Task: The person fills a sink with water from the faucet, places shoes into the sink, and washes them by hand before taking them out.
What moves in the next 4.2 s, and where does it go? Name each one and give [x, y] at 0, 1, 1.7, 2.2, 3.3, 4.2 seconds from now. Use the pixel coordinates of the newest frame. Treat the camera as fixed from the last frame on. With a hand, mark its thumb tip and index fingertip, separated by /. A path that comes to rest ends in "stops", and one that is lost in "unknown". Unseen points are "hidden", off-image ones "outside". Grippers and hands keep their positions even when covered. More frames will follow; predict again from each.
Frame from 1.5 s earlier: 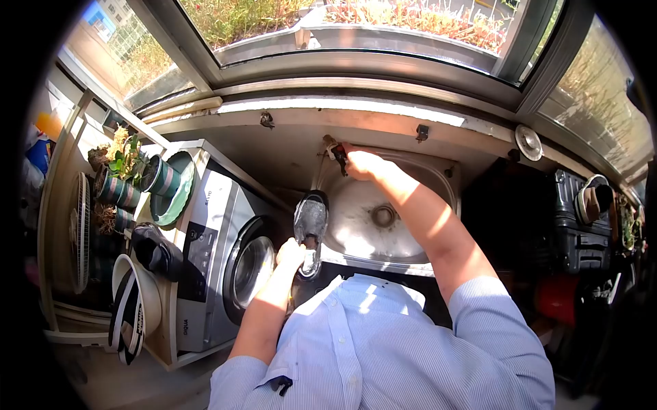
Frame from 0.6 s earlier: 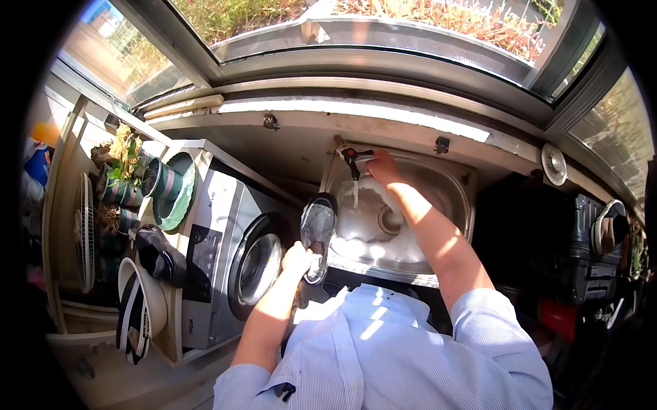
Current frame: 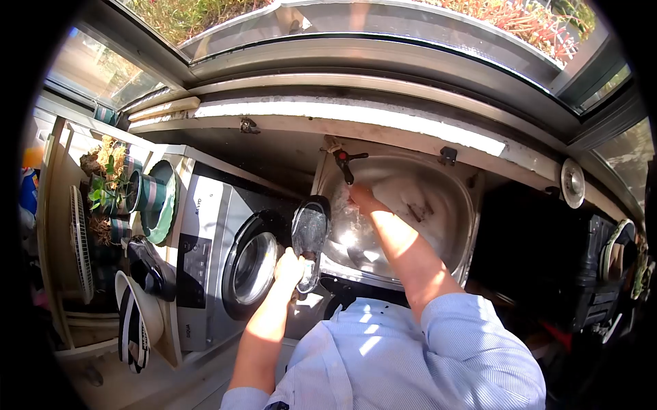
black slip-on shoe: [309, 239] [309, 240] [306, 243] [296, 259] [311, 241] [314, 236]
white scrub brush: hidden hidden [291, 213] [147, 230] [154, 224] [154, 224]
left hand: [303, 257]/[291, 255] [308, 261]/[296, 259] [307, 263]/[299, 262] [298, 281]/[296, 277] [304, 274]/[289, 264] [305, 271]/[293, 261]
right hand: [345, 192]/[343, 194] [369, 212]/[369, 203] [306, 218]/[295, 207] [136, 215]/[150, 216] [431, 255]/[435, 247] [342, 175]/[349, 160]

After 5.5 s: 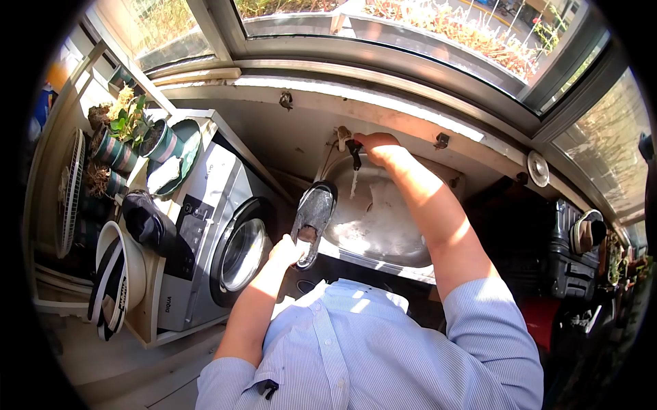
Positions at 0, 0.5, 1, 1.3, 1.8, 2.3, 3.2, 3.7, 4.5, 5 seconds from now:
round metal drain strainer: hidden hidden hidden hidden hidden hidden hidden hidden [381, 209] [412, 202]
right hand: [370, 148]/[355, 138] [371, 147]/[355, 137] [356, 139]/[357, 142] [357, 140]/[357, 142] [358, 141]/[357, 141] [354, 142]/[359, 146] [414, 226]/[424, 220] [375, 221]/[375, 219] [385, 222]/[385, 220] [414, 214]/[414, 214]

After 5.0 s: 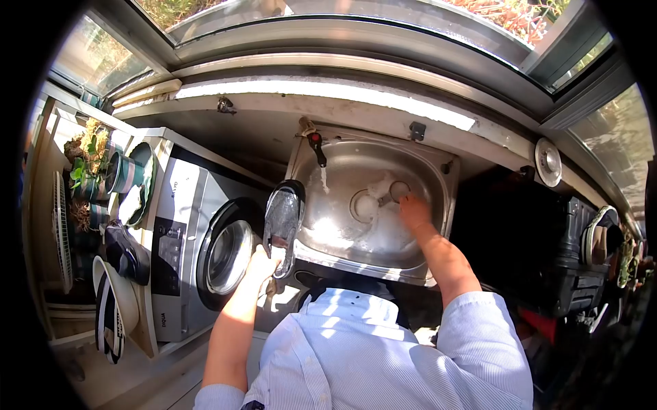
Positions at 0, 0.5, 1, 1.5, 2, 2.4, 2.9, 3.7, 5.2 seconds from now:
round metal drain strainer: [399, 192] [411, 204] [409, 204] [409, 204] [409, 204] [409, 204] [409, 204] [410, 210] [368, 206]
right hand: [401, 206]/[402, 205] [413, 220]/[414, 215] [374, 223]/[377, 216] [317, 148]/[325, 142] [331, 152]/[336, 143] [399, 231]/[402, 228] [385, 221]/[387, 215] [410, 223]/[412, 217] [379, 231]/[377, 215]

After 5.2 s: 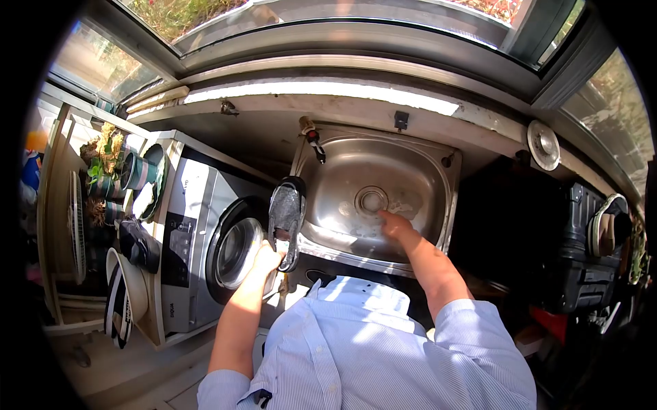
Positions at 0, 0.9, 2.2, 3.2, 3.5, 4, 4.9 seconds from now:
black slip-on shoe: [286, 219] [329, 205] [340, 197] stops
black slip-on shoe: [140, 244] [140, 244] [143, 252] [129, 270] [252, 233] [395, 204] [383, 198]
left hand: [284, 252]/[270, 245] [310, 214]/[307, 214] [139, 260]/[132, 265] [140, 323]/[130, 323] [241, 278]/[232, 270] [291, 254]/[292, 247] [260, 309]/[260, 310]
right hand: [382, 226]/[380, 211] [387, 227]/[385, 219] [326, 146]/[323, 146] [311, 136]/[318, 134] [290, 212]/[279, 228] [383, 220]/[409, 195] [314, 141]/[319, 133]

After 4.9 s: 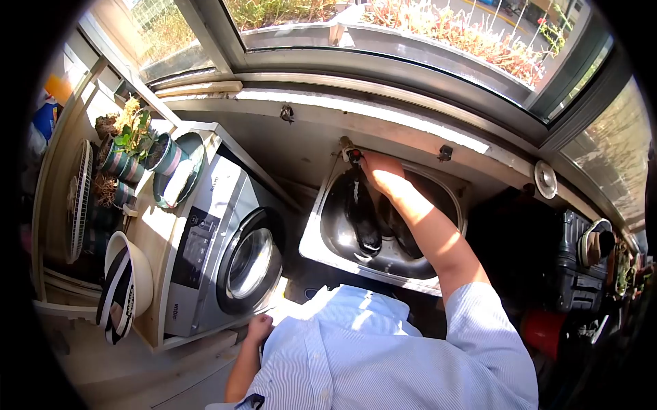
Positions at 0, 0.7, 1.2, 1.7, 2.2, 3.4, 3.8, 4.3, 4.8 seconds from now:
black slip-on shoe: [362, 215] [362, 215] [362, 216] [369, 221] [361, 228] [369, 246] stops
black slip-on shoe: [402, 225] [402, 225] [402, 225] [402, 225] [402, 225] [406, 214] [392, 212] [372, 210] [372, 211]
left hand: [271, 319]/[271, 320] [265, 325]/[265, 325] [269, 339]/[266, 339] [267, 335]/[265, 336] [266, 333]/[265, 333] [260, 327]/[259, 326] [267, 333]/[264, 332] [275, 346]/[273, 347] [276, 346]/[274, 347]
right hand: [362, 160]/[365, 154] [373, 157]/[373, 155] [359, 244]/[367, 235] [384, 229]/[386, 229] [381, 233]/[375, 237] [382, 241]/[388, 213] [395, 231]/[412, 202] [380, 228]/[381, 197] [383, 229]/[387, 196]

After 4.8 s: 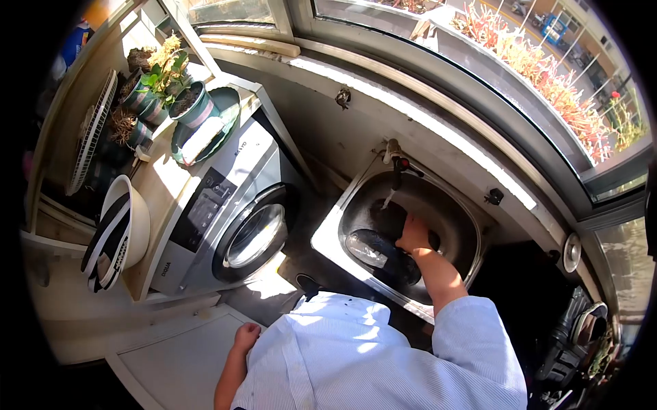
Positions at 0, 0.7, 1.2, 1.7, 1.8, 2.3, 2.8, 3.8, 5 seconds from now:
black slip-on shoe: [381, 256] [381, 256] [387, 232] [383, 228] [378, 225] [387, 211] [397, 215] [387, 233] [383, 252]
black slip-on shoe: [397, 222] [435, 233] [431, 239] [431, 239] [431, 239] [431, 239] [431, 239] [431, 239] [434, 231]
right hand: [401, 242]/[415, 211] [429, 245]/[445, 223] [383, 249]/[404, 226] [399, 211]/[393, 212] [394, 208]/[395, 209] [397, 198]/[415, 221] [416, 207]/[422, 232] [406, 220]/[387, 219] [427, 250]/[445, 229]

